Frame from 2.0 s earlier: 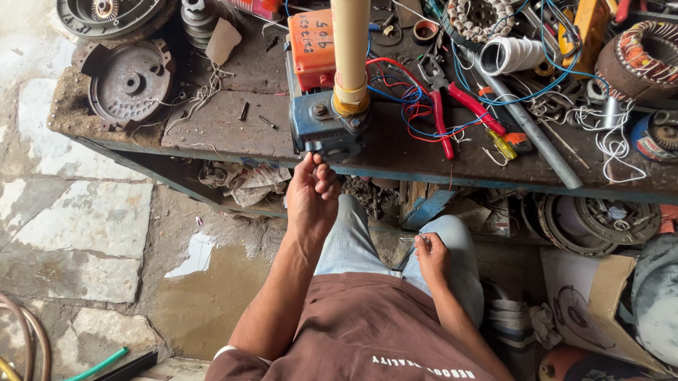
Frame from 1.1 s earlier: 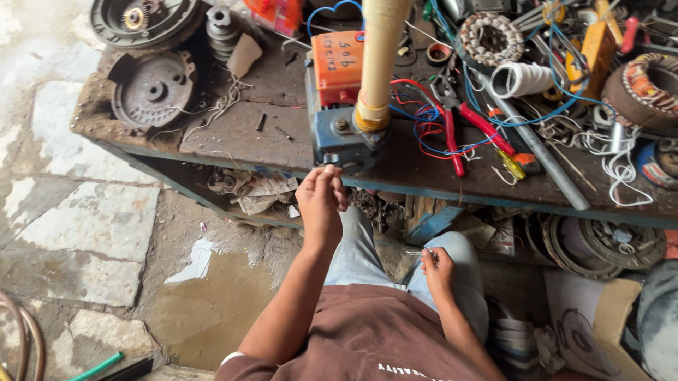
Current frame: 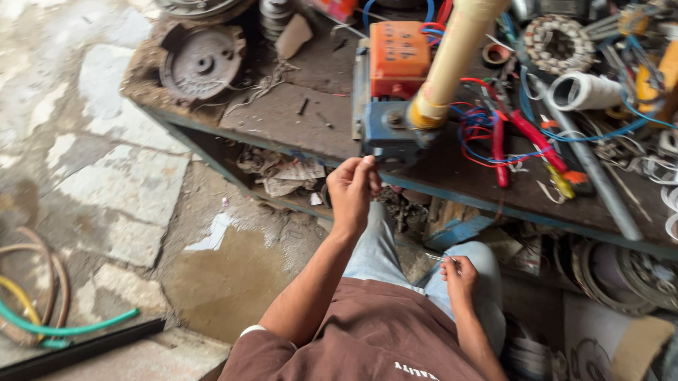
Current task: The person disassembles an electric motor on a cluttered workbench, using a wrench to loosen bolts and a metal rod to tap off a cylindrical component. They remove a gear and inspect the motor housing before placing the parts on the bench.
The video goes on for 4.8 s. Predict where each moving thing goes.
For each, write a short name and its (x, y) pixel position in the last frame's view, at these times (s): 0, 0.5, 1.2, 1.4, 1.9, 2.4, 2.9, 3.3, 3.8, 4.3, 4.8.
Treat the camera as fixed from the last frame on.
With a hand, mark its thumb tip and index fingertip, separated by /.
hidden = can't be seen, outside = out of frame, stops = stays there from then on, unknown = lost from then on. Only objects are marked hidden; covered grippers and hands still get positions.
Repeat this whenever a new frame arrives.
small steel wrench: (440, 258) (430, 257) (414, 224) (381, 184) (372, 168) (370, 166) (372, 170) (386, 161) (365, 169) (392, 171) (385, 169)
dark steel bolt: (371, 158) (377, 157) (377, 155) (377, 155) (382, 161) (379, 160) (374, 161) (372, 155) (379, 155) (385, 163) (383, 159)
left hand: (368, 159)/(376, 169) (370, 157)/(381, 165) (314, 82)/(302, 99) (305, 81)/(297, 100) (302, 82)/(296, 103) (301, 82)/(294, 104) (300, 82)/(297, 101) (299, 82)/(294, 100) (302, 84)/(297, 101) (305, 83)/(297, 101) (305, 77)/(297, 96)
right hand: (446, 258)/(447, 259) (438, 256)/(437, 257) (404, 242)/(398, 234) (374, 196)/(371, 192) (371, 170)/(363, 172) (362, 167)/(356, 167) (367, 172)/(369, 170) (387, 162)/(403, 163) (383, 179)/(393, 174) (396, 175)/(394, 174) (385, 173)/(385, 176)

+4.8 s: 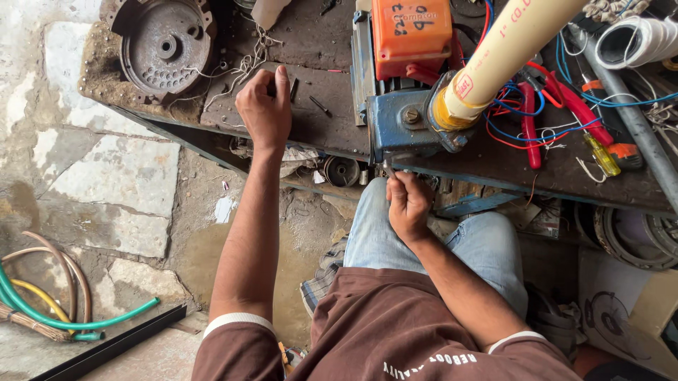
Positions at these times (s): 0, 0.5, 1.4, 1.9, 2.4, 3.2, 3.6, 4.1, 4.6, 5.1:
small steel wrench: (390, 170) (389, 167) (387, 165) (387, 180) (365, 173) (378, 188) (371, 238) (480, 228) stops
left hand: (281, 64)/(275, 89) (281, 66)/(275, 93) (278, 65)/(274, 87) (279, 66)/(272, 91) (279, 68)/(273, 91) (279, 67)/(275, 92) (278, 65)/(277, 84) (388, 171)/(369, 185) (379, 163)/(400, 174) (377, 165)/(395, 173)
right hand: (392, 176)/(390, 178) (386, 170)/(378, 167) (388, 169)/(384, 173) (375, 178)/(387, 174) (357, 183)/(344, 175) (366, 208)/(366, 205) (362, 243)/(363, 243) (472, 220)/(468, 229) (480, 214)/(473, 225) (477, 216)/(471, 224)

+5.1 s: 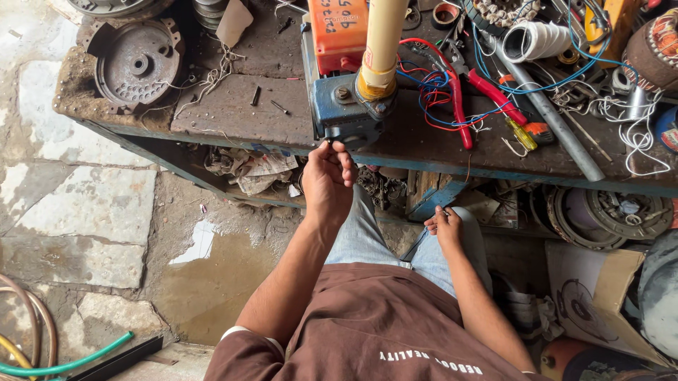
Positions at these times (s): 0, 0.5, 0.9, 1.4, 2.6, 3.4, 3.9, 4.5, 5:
left hand: (322, 144)/(339, 150) (325, 141)/(342, 144) (328, 140)/(345, 143) (339, 142)/(332, 153) (323, 142)/(343, 148) (330, 138)/(337, 145) (328, 136)/(339, 143) (323, 143)/(351, 144) (325, 140)/(337, 147)

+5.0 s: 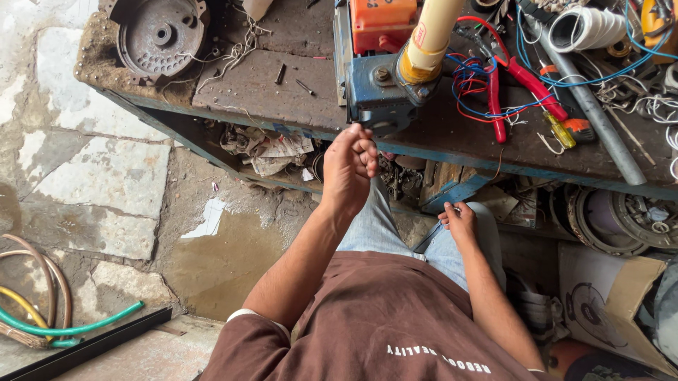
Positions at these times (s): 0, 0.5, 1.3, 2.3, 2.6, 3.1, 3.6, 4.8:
dark steel bolt: (357, 124) (357, 122) (358, 123) (359, 123) (359, 125) (358, 123) (356, 124) (360, 139)
left hand: (352, 128)/(364, 136) (355, 121)/(364, 131) (348, 123)/(365, 130) (356, 124)/(366, 138) (348, 129)/(367, 138) (349, 126)/(360, 136) (351, 125)/(360, 135) (354, 149)/(361, 166)

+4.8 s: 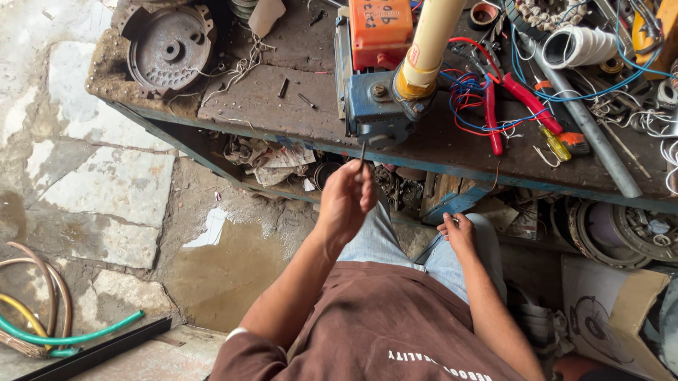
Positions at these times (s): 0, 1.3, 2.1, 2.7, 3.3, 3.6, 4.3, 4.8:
small steel wrench: (454, 221) hidden hidden (433, 101) (443, 101) (443, 101) (439, 109) (439, 109)
dark steel bolt: (362, 152) (308, 78) (308, 78) (308, 78) (308, 78) hidden hidden hidden
blue and orange pump motor with cream pipe: (379, 70) (379, 70) (379, 70) (379, 70) (374, 68) (376, 58) (325, 42) (333, 46)
claw hammer with steel pipe handle: (585, 122) (585, 122) (585, 122) (585, 122) (585, 122) (585, 122) (563, 92) (560, 108)
left hand: (356, 161)/(363, 178) (293, 83)/(285, 99) (321, 72)/(321, 73) (364, 65)/(341, 24) outside/(433, 12) outside outside outside
right hand: (444, 213)/(443, 221) (423, 120)/(435, 129) (430, 119)/(438, 124) (427, 114)/(439, 125) (436, 112)/(446, 128) (436, 112)/(446, 130) (579, 132)/(599, 128) (581, 143)/(600, 156)

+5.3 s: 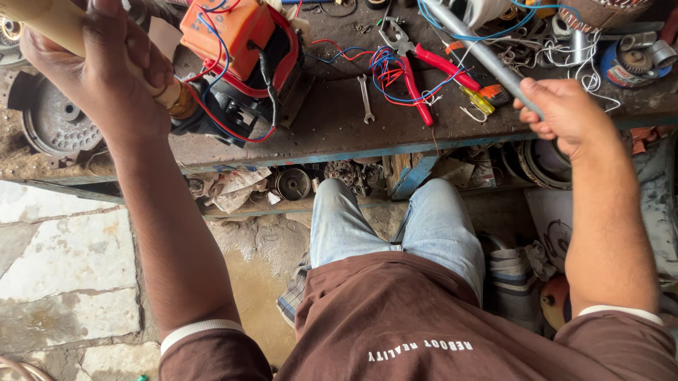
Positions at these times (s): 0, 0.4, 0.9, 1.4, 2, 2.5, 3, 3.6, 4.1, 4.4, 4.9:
blue and orange pump motor with cream pipe: (242, 74) (236, 77) (237, 78) (238, 86) (241, 91) stops
claw hammer with steel pipe handle: (482, 55) (452, 58) (405, 79) (429, 90) (490, 95) (514, 118) (511, 114) (475, 176) (504, 170) (441, 162) (407, 154)
tangled white string: (588, 72) (582, 79) (571, 66) (571, 65) (564, 70) (559, 96) (550, 87) (553, 69) (577, 69) (563, 75) (562, 74)
left hand: (102, 1)/(90, 16) (101, 8)/(82, 23) (86, 1)/(76, 25) (99, 16)/(88, 39) (107, 21)/(111, 49) unknown
right hand: (526, 83)/(521, 106) (485, 95)/(470, 120) (429, 154)/(432, 170) (457, 166)/(469, 174) (444, 172)/(449, 180) (484, 170)/(451, 170) (456, 177)/(455, 189) (443, 216)/(452, 235) (479, 220)/(484, 239) (442, 213)/(439, 223) (458, 171)/(447, 181)

